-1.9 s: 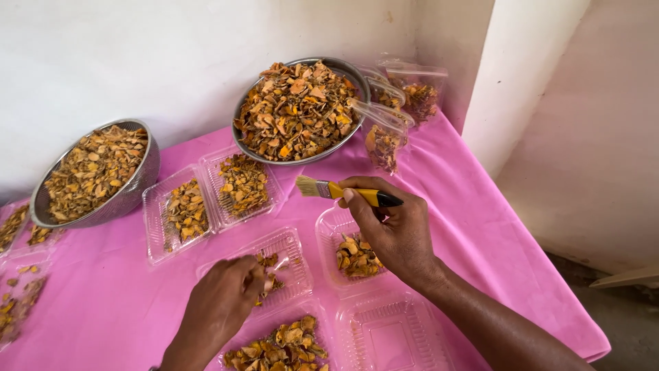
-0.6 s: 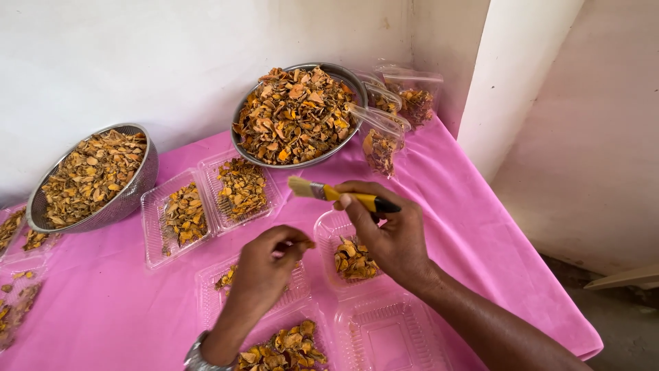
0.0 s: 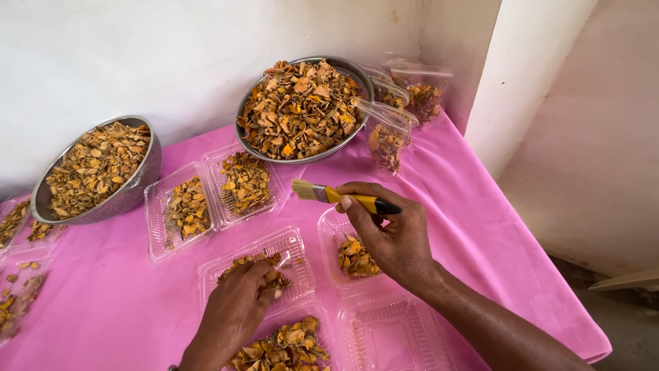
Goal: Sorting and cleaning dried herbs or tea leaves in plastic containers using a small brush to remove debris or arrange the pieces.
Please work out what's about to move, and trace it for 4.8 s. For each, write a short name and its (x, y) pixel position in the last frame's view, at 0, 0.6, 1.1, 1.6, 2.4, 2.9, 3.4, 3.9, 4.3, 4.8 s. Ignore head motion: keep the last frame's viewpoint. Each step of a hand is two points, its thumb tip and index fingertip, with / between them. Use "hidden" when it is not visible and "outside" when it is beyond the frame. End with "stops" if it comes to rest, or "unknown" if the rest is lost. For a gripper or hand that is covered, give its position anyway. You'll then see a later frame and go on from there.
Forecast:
small brush with yellow and black handle: (346, 198) (326, 221) (311, 243) (356, 188) (321, 228) (329, 216) (358, 189) (340, 208) (318, 246) (353, 194)
left hand: (277, 292)/(278, 269) (259, 271)/(262, 271) (261, 260)/(266, 262) (329, 242)/(336, 234) (273, 247)/(275, 243) (279, 238)/(280, 235) (314, 250)/(319, 238) (273, 268)/(277, 268) (267, 247)/(271, 246) (339, 250)/(350, 237)
right hand: (345, 202)/(339, 189) (324, 228)/(315, 219) (312, 247)/(301, 240) (355, 189)/(350, 179) (321, 233)/(312, 229) (329, 215)/(321, 213) (359, 188)/(351, 183) (337, 208)/(330, 204) (316, 244)/(309, 243) (352, 193)/(347, 185)

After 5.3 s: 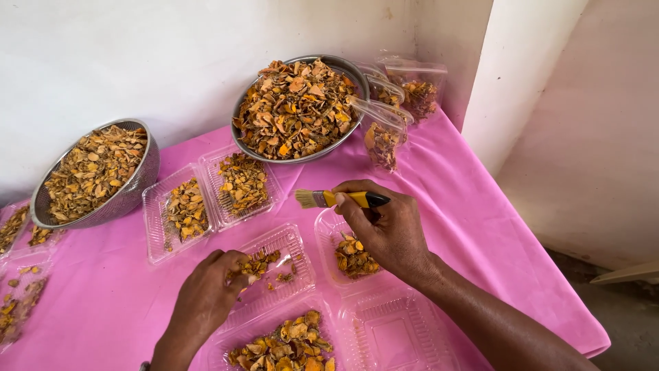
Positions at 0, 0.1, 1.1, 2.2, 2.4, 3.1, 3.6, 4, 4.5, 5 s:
small brush with yellow and black handle: (343, 199) (340, 200) (303, 245) (336, 199) (336, 199) (306, 232) (303, 243) (322, 213) (347, 186) (340, 194)
dried orange-brown herb piece: hidden hidden hidden hidden hidden (246, 251) (258, 254) (272, 254) hidden hidden
left hand: (250, 278)/(247, 261) (254, 282)/(250, 263) (254, 263)/(261, 261) (233, 276)/(237, 264) (238, 277)/(238, 265) (239, 254)/(258, 248) (252, 259)/(268, 254) (273, 264)/(277, 248) (295, 238)/(298, 224) (227, 285)/(235, 267)
right hand: (339, 198)/(333, 194) (337, 200)/(332, 195) (304, 251)/(295, 244) (335, 199)/(326, 190) (335, 200)/(326, 192) (311, 243)/(299, 230) (309, 245)/(297, 238) (323, 221)/(315, 214) (347, 189)/(341, 178) (338, 198)/(332, 189)

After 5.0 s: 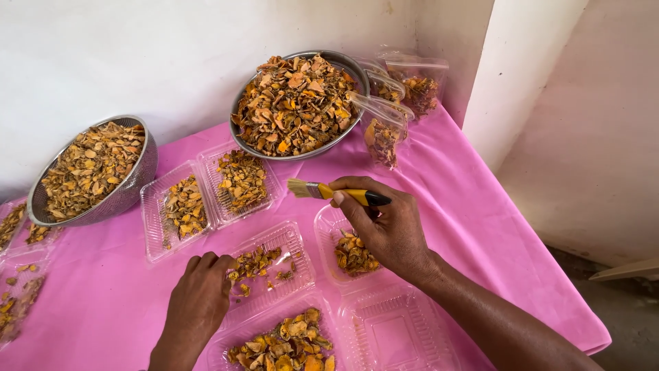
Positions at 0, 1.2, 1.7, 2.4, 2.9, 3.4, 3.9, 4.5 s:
small brush with yellow and black handle: (339, 193) (344, 189) (349, 190) (336, 202) (314, 231) (303, 247) (344, 184) (345, 190)
dried orange-brown herb piece: hidden hidden hidden hidden (242, 270) (256, 267) (307, 249) hidden
left hand: (226, 284)/(233, 265) (293, 254)/(294, 254) (244, 253)/(252, 241) (230, 278)/(236, 270) (238, 275)/(242, 267) (258, 273)/(254, 264) (307, 254)/(309, 248) (256, 251)/(263, 241)
right hand: (337, 197)/(331, 187) (343, 191)/(336, 189) (346, 188)/(339, 185) (334, 202)/(329, 196) (311, 234)/(305, 231) (304, 248)/(298, 245) (347, 187)/(339, 181) (346, 188)/(337, 184)

